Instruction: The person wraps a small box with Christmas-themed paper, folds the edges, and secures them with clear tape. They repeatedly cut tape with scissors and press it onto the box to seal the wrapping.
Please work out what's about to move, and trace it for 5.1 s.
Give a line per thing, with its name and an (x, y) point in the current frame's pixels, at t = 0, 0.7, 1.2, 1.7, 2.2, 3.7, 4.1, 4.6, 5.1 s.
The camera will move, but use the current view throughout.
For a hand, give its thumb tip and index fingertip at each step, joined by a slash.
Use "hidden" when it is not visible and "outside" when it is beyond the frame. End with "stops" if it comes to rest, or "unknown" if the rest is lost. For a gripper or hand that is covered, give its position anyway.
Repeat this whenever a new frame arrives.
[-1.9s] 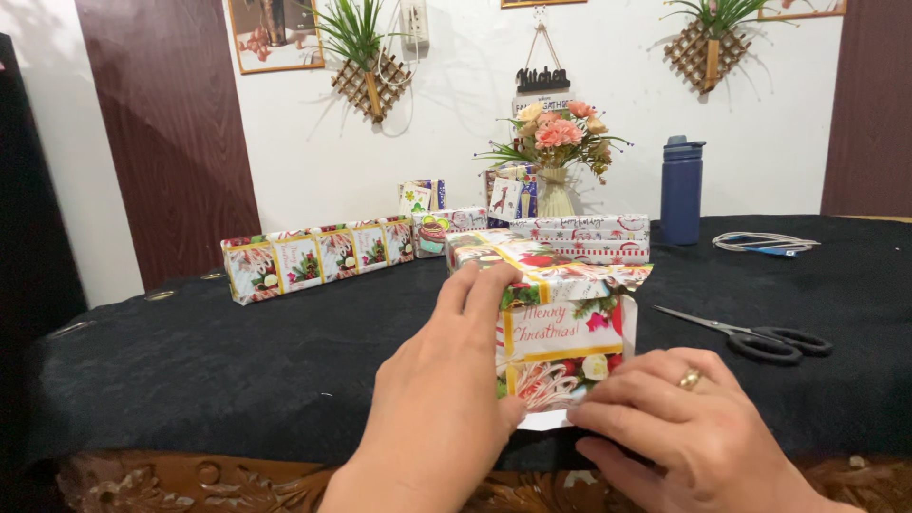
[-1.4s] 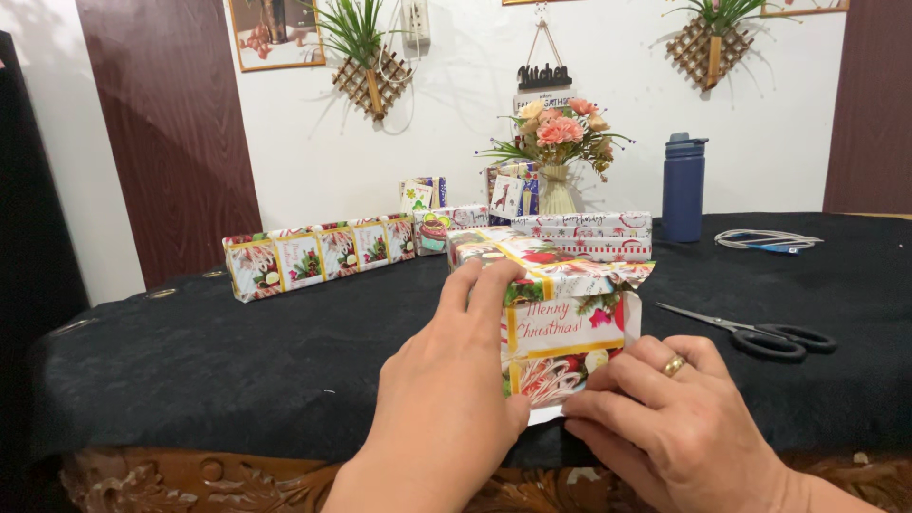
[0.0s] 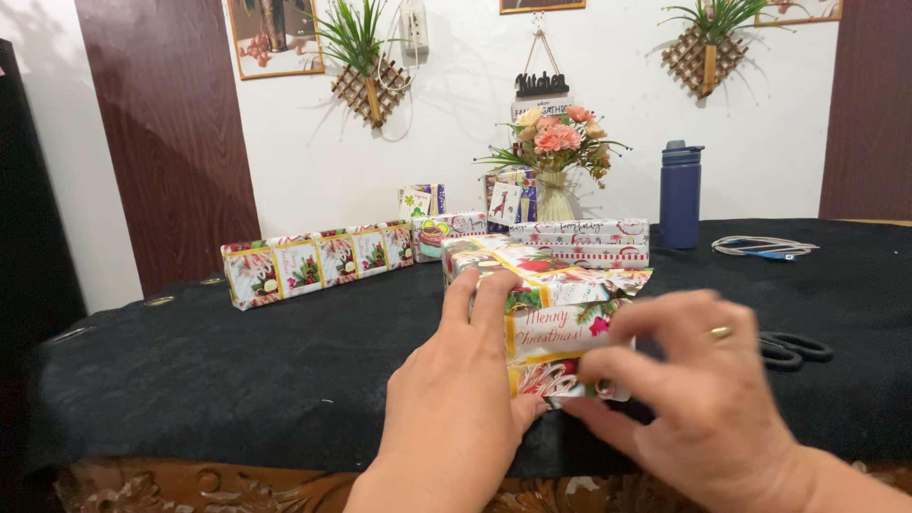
roll of clear tape: hidden hidden hidden hidden (524, 443) (637, 400) (625, 353) (584, 413) (567, 426)
black-handled scissors: (784, 348) (784, 348) (784, 348) (784, 348) (784, 348) (784, 348) (760, 344) (747, 342) (741, 341)
left hand: (531, 409)/(500, 277) (548, 334)/(510, 272) (540, 407)/(525, 292) (518, 410)/(511, 281) (460, 169)/(427, 182) (607, 248)/(598, 254) (604, 200)/(605, 217) (519, 170)/(549, 195) (564, 301)/(544, 234)
right hand: (580, 405)/(591, 371) (571, 320)/(571, 277) (586, 382)/(582, 277) (582, 392)/(568, 268) (583, 310)/(568, 319) (685, 156)/(649, 203) (625, 294)/(598, 259) (647, 305)/(625, 315) (766, 358)/(804, 355)

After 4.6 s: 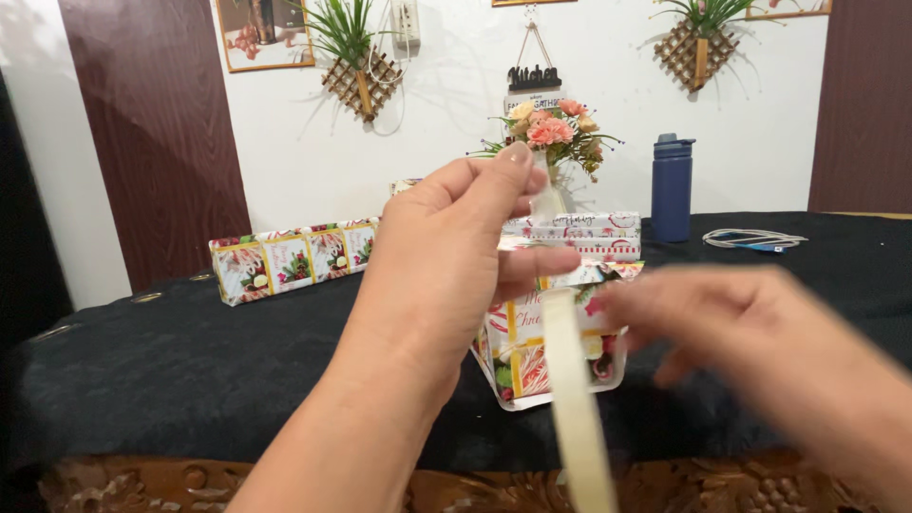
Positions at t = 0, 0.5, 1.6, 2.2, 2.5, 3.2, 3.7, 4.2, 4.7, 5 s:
roll of clear tape: (576, 406) (559, 419) (542, 441) (556, 458) (595, 470) (597, 474) (449, 368) (478, 362) stops
black-handled scissors: (739, 335) (732, 335) (775, 302) (697, 331) stops
left hand: (511, 161)/(541, 187) (556, 294)/(536, 227) (575, 330)/(563, 219) (511, 170)/(537, 188) (554, 163)/(591, 190) (599, 138)/(641, 220) (505, 265)/(514, 255) (550, 285)/(539, 259) (537, 274)/(540, 260) (544, 270)/(544, 259)
right hand: (640, 298)/(618, 309) (757, 351)/(794, 348) (808, 334)/(816, 344) (684, 306)/(708, 308) (679, 206)/(641, 252) (651, 229)/(632, 249) (643, 330)/(639, 346) (621, 304)/(607, 317) (606, 288)/(607, 307) (598, 279)/(600, 307)

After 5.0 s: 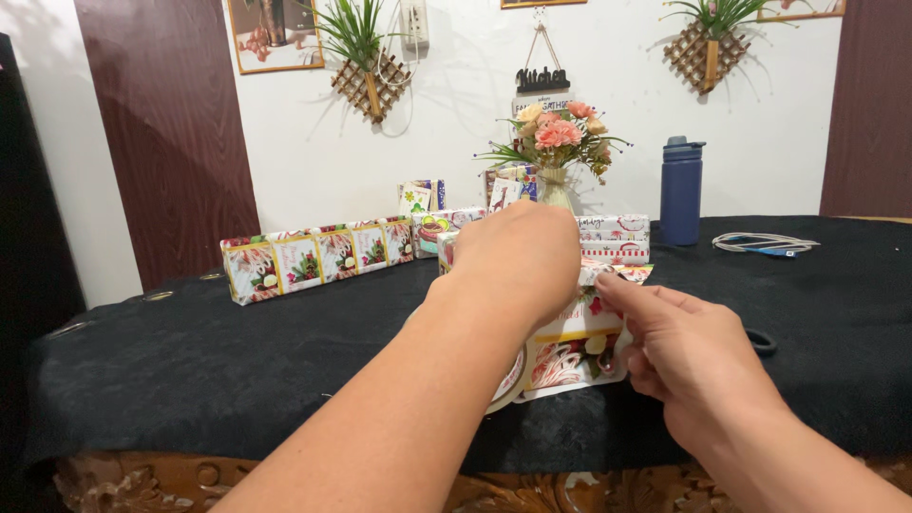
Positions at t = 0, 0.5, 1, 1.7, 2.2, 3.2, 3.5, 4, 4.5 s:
box wrapped in Merry Christmas paper: (560, 325) (562, 323) (568, 325) (573, 325) (552, 302) (542, 305) stops
roll of clear tape: (482, 359) (486, 361) (474, 358) (479, 361) (483, 361) (626, 360) (606, 361) (580, 354) (585, 391)
black-handled scissors: (761, 342) (761, 342) (761, 342) (761, 342) (761, 342) (761, 342) (761, 342) (761, 342) (719, 314)
left hand: (553, 272)/(553, 261) (572, 295)/(552, 262) (561, 263)/(560, 258) (576, 275)/(561, 259) (585, 238)/(537, 273) (591, 242)/(530, 174) (586, 223)/(514, 139) (563, 208)/(541, 136) (563, 258)/(554, 145)
right hand: (608, 281)/(609, 309) (602, 278)/(609, 314) (611, 284)/(613, 311) (601, 305)/(633, 346) (653, 268)/(653, 306) (599, 318)/(584, 291) (577, 329)/(568, 313) (658, 290)/(681, 298) (731, 327)/(755, 317)

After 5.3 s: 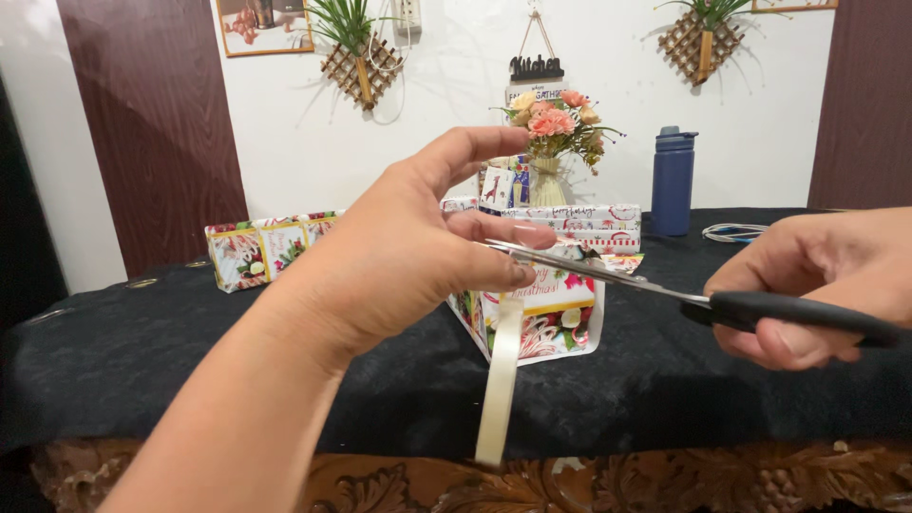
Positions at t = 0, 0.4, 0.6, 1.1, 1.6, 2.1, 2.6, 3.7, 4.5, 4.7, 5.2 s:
box wrapped in Merry Christmas paper: (527, 292) (527, 292) (527, 292) (527, 292) (527, 292) (527, 292) (510, 294) stops
roll of clear tape: (500, 382) (503, 410) (503, 394) (435, 432) (498, 426) (421, 388) (361, 365) (377, 369) stops
black-handled scissors: (712, 304) (705, 301) (745, 257) (697, 318) (698, 319) stops
left hand: (524, 277)/(535, 139) (523, 288)/(534, 144) (521, 277)/(526, 130) (434, 131)/(466, 135) (442, 126)/(471, 115) (444, 154)/(450, 159) (501, 264)/(485, 253) (488, 282)/(484, 254) (496, 280)/(481, 253) (495, 272)/(483, 270) (494, 270)/(483, 257)
right hand: (746, 352)/(770, 352) (752, 341)/(780, 344) (745, 298)/(755, 295) (688, 313)/(723, 312) (557, 209)/(549, 242) (585, 257)/(587, 288) (544, 254)/(539, 275) (523, 262)/(519, 274) (505, 266)/(504, 296) (517, 273)/(508, 295) (510, 279)/(519, 312)

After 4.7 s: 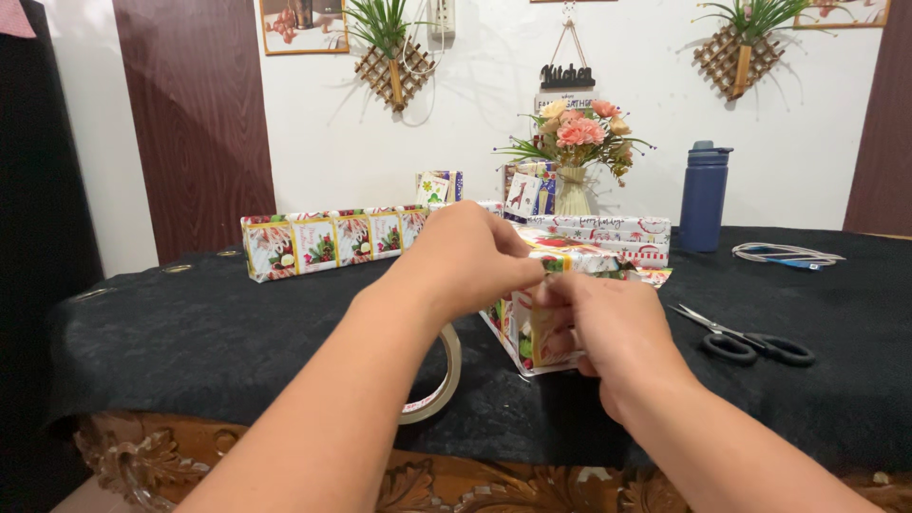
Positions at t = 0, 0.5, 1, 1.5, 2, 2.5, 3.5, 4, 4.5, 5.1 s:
box wrapped in Merry Christmas paper: (534, 299) (539, 296) (548, 295) (585, 292) stops
roll of clear tape: (406, 365) (407, 359) (407, 357) (517, 366) (612, 359) (662, 328) (628, 322) (619, 327) (582, 379) (539, 405)
black-handled scissors: (741, 339) (741, 339) (741, 339) (741, 339) (741, 339) (741, 339) (729, 335) (726, 334) (755, 322) (771, 344)
left hand: (529, 277)/(516, 274) (528, 275)/(517, 261) (534, 287)/(516, 255) (491, 85)/(500, 141) (581, 7)/(606, 52) (600, 154)/(597, 173) (621, 137)/(619, 150) (593, 137)/(618, 147) (606, 254)/(604, 201) (584, 298)/(598, 236)
right hand: (550, 279)/(539, 300) (542, 284)/(548, 317) (543, 326)/(577, 352) (589, 270)/(558, 271) (640, 237)/(606, 257) (670, 198)/(646, 217) (620, 293)/(639, 227) (699, 328)/(754, 334) (763, 340)/(800, 336) (798, 378)/(797, 405)

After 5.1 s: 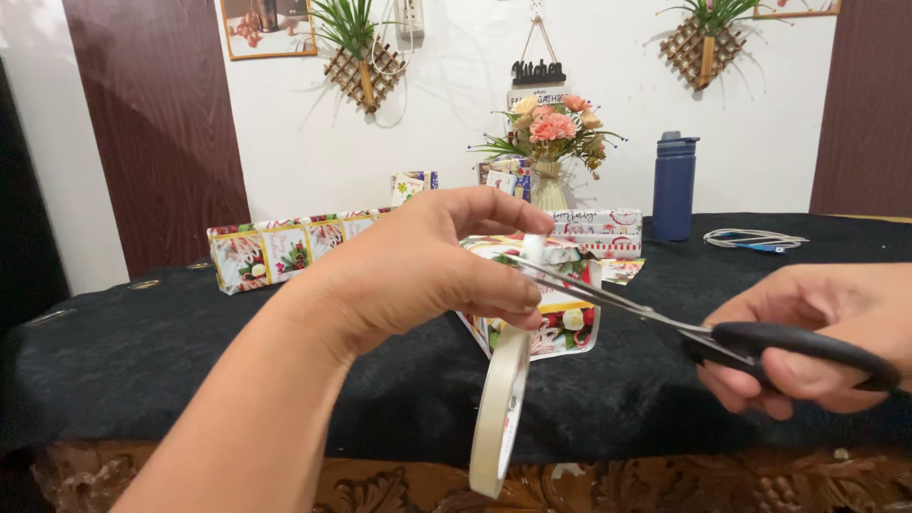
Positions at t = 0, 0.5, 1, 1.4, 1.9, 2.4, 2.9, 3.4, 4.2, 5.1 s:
box wrapped in Merry Christmas paper: (527, 291) (527, 291) (527, 291) (527, 291) (527, 291) (512, 296) (515, 295) (515, 294) (524, 293) (504, 282)
roll of clear tape: (500, 409) (502, 428) (522, 438) (527, 456) (436, 387) (443, 383) (446, 373) (447, 368) (440, 382) (520, 465)
black-handled scissors: (712, 338) (724, 263) (691, 337) stops
left hand: (538, 299)/(555, 234) (526, 313)/(532, 205) (483, 160)/(522, 196) (506, 172)/(562, 204) (451, 190)/(460, 219) (498, 245)/(503, 262) (509, 259)/(502, 252) (511, 264)/(503, 252) (526, 283)/(495, 255) (510, 295)/(513, 327)
right hand: (755, 365)/(758, 390) (709, 288)/(749, 328) (662, 287)/(694, 306) (578, 219)/(566, 238) (563, 282)/(570, 296) (548, 263)/(530, 281) (546, 261)/(531, 282) (522, 278)/(534, 302) (591, 262)/(609, 299) (583, 215)/(544, 209)

